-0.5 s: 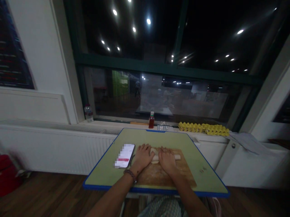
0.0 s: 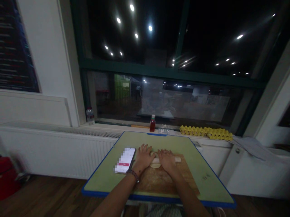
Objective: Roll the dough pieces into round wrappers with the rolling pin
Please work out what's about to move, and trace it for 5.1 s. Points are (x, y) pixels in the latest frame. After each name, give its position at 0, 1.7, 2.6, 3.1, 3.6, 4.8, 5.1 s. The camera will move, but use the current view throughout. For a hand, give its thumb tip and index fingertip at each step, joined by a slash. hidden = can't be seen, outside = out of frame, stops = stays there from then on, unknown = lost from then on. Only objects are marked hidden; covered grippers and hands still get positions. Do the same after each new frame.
wooden rolling pin: (162, 160) (163, 160) (162, 160) (166, 152) (166, 148) (165, 150) (164, 150)
left hand: (153, 153)/(151, 148) (154, 152)/(155, 149) (154, 153)/(154, 149) (159, 155)/(153, 143) (162, 167)/(159, 157) (162, 168)/(156, 153) (161, 171)/(163, 156)
right hand: (161, 156)/(159, 152) (160, 154)/(159, 153) (161, 163)/(160, 155) (166, 154)/(169, 153) (168, 152)/(169, 151) (166, 154)/(167, 152) (166, 154)/(167, 153)

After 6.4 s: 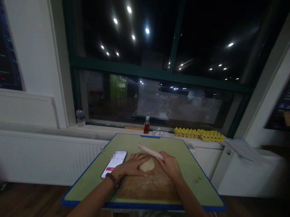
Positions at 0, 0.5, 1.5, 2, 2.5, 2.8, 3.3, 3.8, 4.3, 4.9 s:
wooden rolling pin: (157, 155) (154, 161) (156, 167) (155, 165) (154, 162) (156, 166) (155, 166) (154, 160) stops
left hand: (147, 178)/(152, 158) (137, 153)/(129, 143) (146, 162)/(147, 154) (146, 160)/(146, 152) (144, 154)/(143, 148) (147, 161)/(147, 154) (147, 159)/(147, 150) (144, 148)/(143, 144) (146, 147)/(144, 145) (146, 154)/(144, 151)
right hand: (159, 158)/(159, 156) (155, 163)/(157, 162) (161, 162)/(157, 157) (160, 160)/(157, 157) (157, 156)/(157, 156) (159, 160)/(158, 158) (159, 159)/(157, 157) (155, 149)/(157, 150) (155, 146)/(156, 148) (157, 154)/(157, 153)

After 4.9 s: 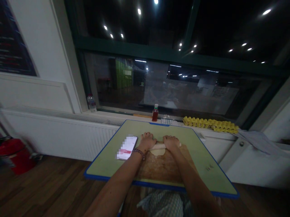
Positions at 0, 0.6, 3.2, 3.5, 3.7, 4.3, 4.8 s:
left hand: (155, 140)/(153, 137) (156, 138)/(153, 138) (157, 144)/(156, 144) (156, 139)/(154, 139) (156, 135)/(154, 135) (157, 144)/(156, 145) (156, 139)/(155, 138)

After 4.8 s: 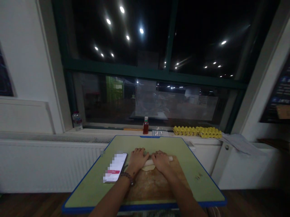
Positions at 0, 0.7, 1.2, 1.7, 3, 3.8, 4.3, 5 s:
wooden rolling pin: (154, 161) (155, 162) (155, 160) (158, 151) (158, 153) (158, 153) (159, 152) (161, 150)
left hand: (147, 154)/(146, 152) (147, 158)/(146, 158) (145, 151)/(145, 151) (145, 160)/(147, 150) (157, 171)/(152, 160) (154, 172)/(152, 164) (149, 163)/(150, 165) (149, 159)/(148, 160)
right hand: (154, 156)/(153, 157) (151, 161)/(149, 158) (154, 163)/(154, 159) (160, 154)/(160, 152) (159, 155)/(158, 152) (159, 155)/(158, 152) (160, 155)/(159, 152) (162, 153)/(161, 149)

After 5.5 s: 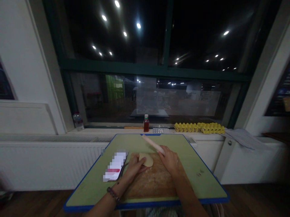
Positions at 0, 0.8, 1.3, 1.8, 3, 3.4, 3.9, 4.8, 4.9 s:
wooden rolling pin: (159, 149) (155, 162) (157, 163) (156, 158) (155, 161) (156, 163) (155, 159) stops
flat round dough wrapper: (146, 160) (152, 166) stops
left hand: (145, 157)/(145, 157) (149, 151)/(148, 147) (148, 156)/(148, 150) (148, 148)/(145, 140) (148, 154)/(149, 146) (150, 156)/(151, 149) (149, 147)/(147, 144) (149, 149)/(147, 152) (150, 149)/(148, 152)
right hand: (161, 153)/(160, 149) (156, 156)/(154, 156) (159, 157)/(158, 154) (157, 151)/(156, 148) unknown

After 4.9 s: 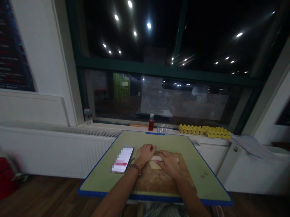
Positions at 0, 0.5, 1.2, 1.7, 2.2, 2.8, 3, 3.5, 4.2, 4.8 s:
wooden rolling pin: (160, 159) (170, 148) (168, 149) (158, 159) (159, 161) (159, 163) (159, 162) (159, 161) (158, 161) (157, 157)
left hand: (155, 147)/(153, 150) (154, 152)/(154, 149) (155, 154)/(151, 157) (134, 138)/(136, 135) (151, 151)/(148, 145) (149, 156)/(151, 146) (149, 155)/(150, 146) (149, 155)/(150, 146) (149, 154)/(151, 144) (149, 148)/(149, 148)
right hand: (158, 162)/(157, 156) (171, 149)/(170, 148) (169, 151)/(169, 149) (157, 160)/(158, 156) (161, 155)/(160, 152) (162, 159)/(160, 155) (162, 158)/(160, 154) (161, 157)/(159, 154) (160, 156)/(157, 152) (156, 158)/(155, 152)

